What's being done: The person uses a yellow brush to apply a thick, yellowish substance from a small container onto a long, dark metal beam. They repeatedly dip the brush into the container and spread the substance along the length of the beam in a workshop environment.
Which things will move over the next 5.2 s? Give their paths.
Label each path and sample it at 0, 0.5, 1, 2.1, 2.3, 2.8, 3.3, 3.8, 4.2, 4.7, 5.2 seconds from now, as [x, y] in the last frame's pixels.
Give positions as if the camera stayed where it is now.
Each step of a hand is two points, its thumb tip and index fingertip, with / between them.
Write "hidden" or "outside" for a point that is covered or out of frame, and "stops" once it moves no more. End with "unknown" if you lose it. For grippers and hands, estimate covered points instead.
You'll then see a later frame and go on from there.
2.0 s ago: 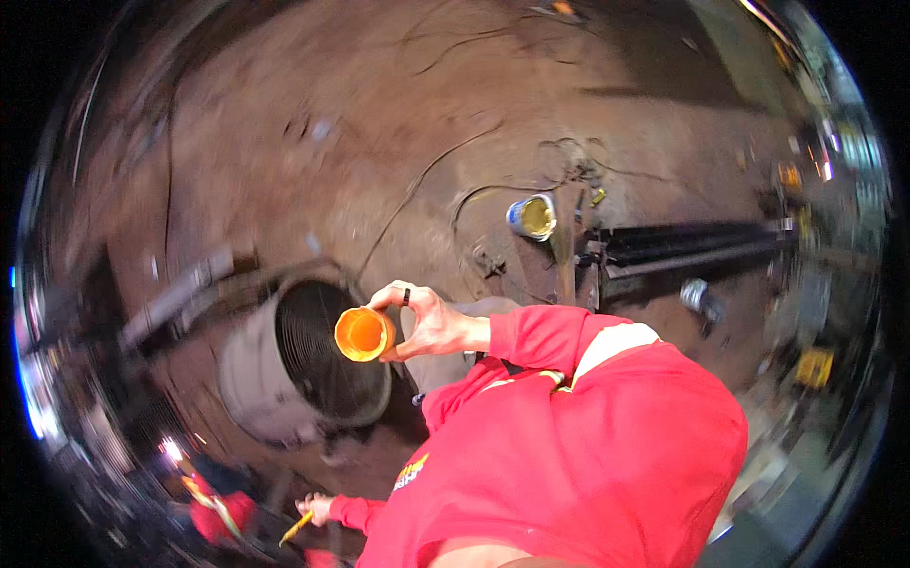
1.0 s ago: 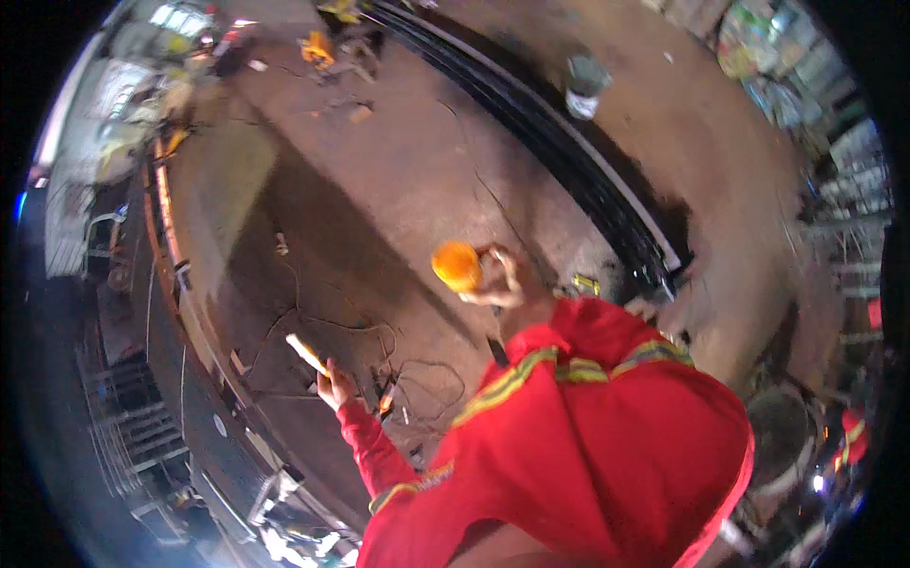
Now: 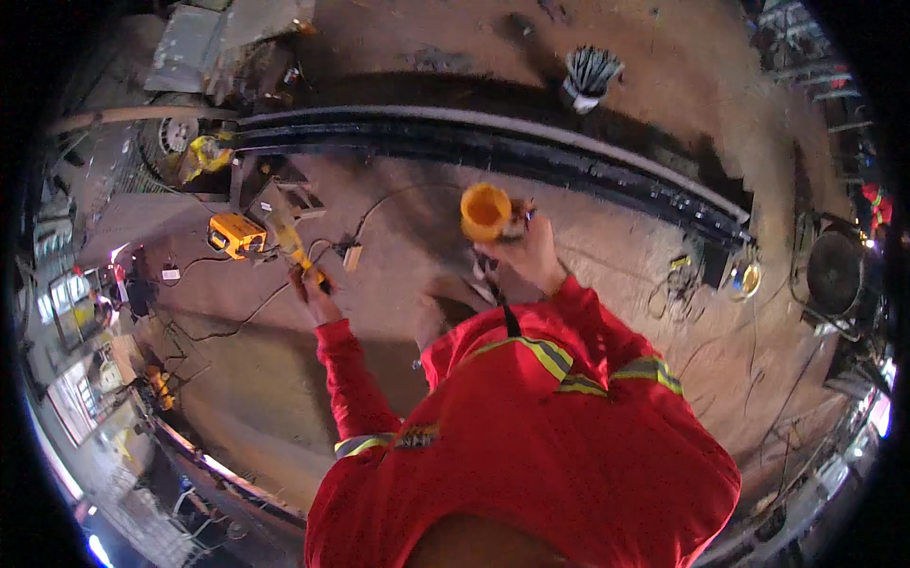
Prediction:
small orange container: [485, 212] [498, 108] [528, 121] [503, 154] [504, 152] [504, 150] [509, 146] [520, 140] [518, 138] [567, 133] [564, 142]
yellow paintbrush: [294, 248] [374, 96] [415, 95] [477, 149] [476, 146] [486, 147] [480, 139] [464, 119] [466, 109] [479, 136] [484, 134]
left hand: [317, 270]/[314, 266] [372, 119]/[366, 114] [410, 106]/[404, 97] [464, 148]/[470, 143] [458, 146]/[462, 139] [475, 145]/[481, 142] [462, 141]/[464, 134] [439, 129]/[440, 119] [439, 124]/[439, 112] [462, 139]/[464, 134] [467, 135]/[469, 131]
right hand: [484, 258]/[503, 221] [484, 131]/[508, 112] [519, 136]/[530, 118] [504, 169]/[512, 152] [505, 167]/[515, 150] [506, 164]/[516, 148] [508, 161]/[520, 146] [514, 155]/[527, 143] [513, 153]/[527, 140] [555, 145]/[572, 135] [556, 149]/[573, 139]

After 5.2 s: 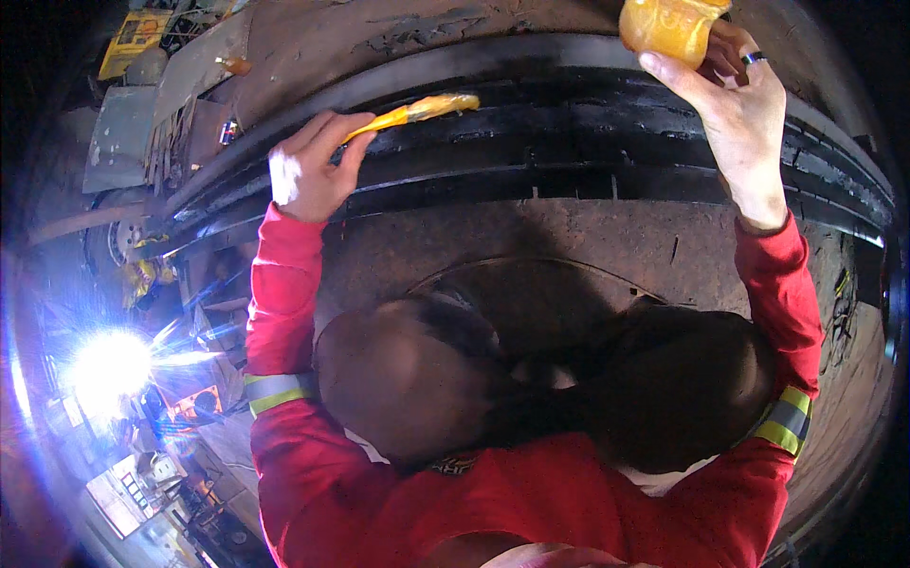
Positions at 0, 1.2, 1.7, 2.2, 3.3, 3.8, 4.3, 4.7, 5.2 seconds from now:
small orange container: [670, 28] [649, 27] [649, 22] [629, 22] [628, 38] [636, 35] [657, 12] outside outside
yellow paintbrush: [412, 112] [337, 145] [415, 108] [319, 135] [450, 112] [346, 150] [397, 99] [382, 106] [351, 95]
left hand: [367, 134]/[366, 120] [316, 172]/[310, 160] [367, 133]/[361, 128] [285, 165]/[283, 167] [416, 128]/[404, 120] [321, 171]/[312, 160] [335, 108]/[325, 108] [324, 104]/[310, 112] [312, 85]/[310, 90]
right hand: [659, 58]/[688, 19] [640, 71]/[662, 21] [631, 69]/[655, 20] [620, 67]/[642, 14] [616, 56]/[651, 1] [619, 55]/[657, 4] [644, 51]/[667, 1] [655, 23]/outside outside

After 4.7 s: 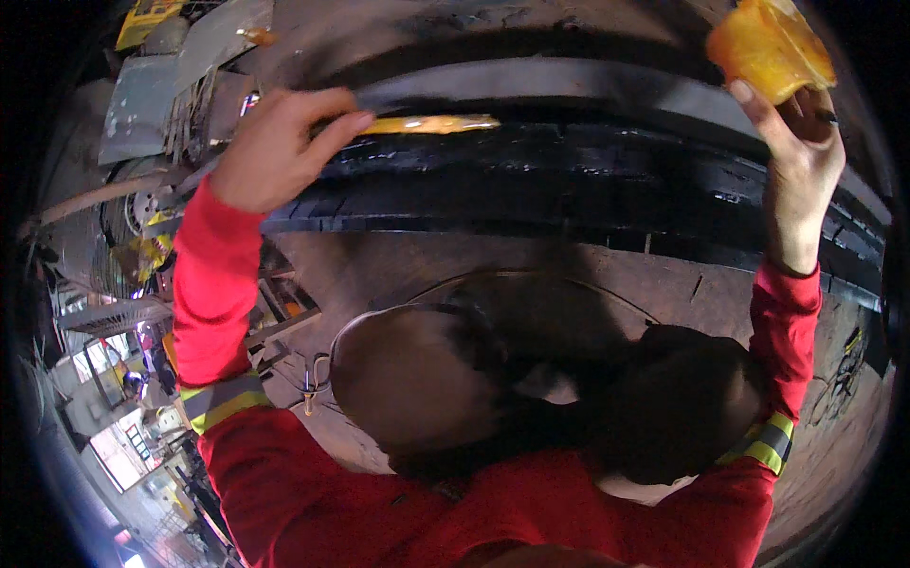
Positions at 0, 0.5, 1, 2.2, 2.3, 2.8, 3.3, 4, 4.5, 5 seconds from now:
small orange container: [768, 51] hidden hidden hidden hidden outside outside outside outside outside
yellow paintbrush: [424, 125] [390, 114] [416, 122] [304, 149] [293, 138] [293, 146] hidden outside outside [233, 113]
left hand: [359, 121]/[342, 124] [345, 99]/[343, 101] [402, 107]/[401, 110] [291, 141]/[287, 137] [279, 134]/[273, 133] [275, 141]/[280, 134] unknown
right hand: [738, 90]/[761, 53] [786, 54]/[789, 29] unknown

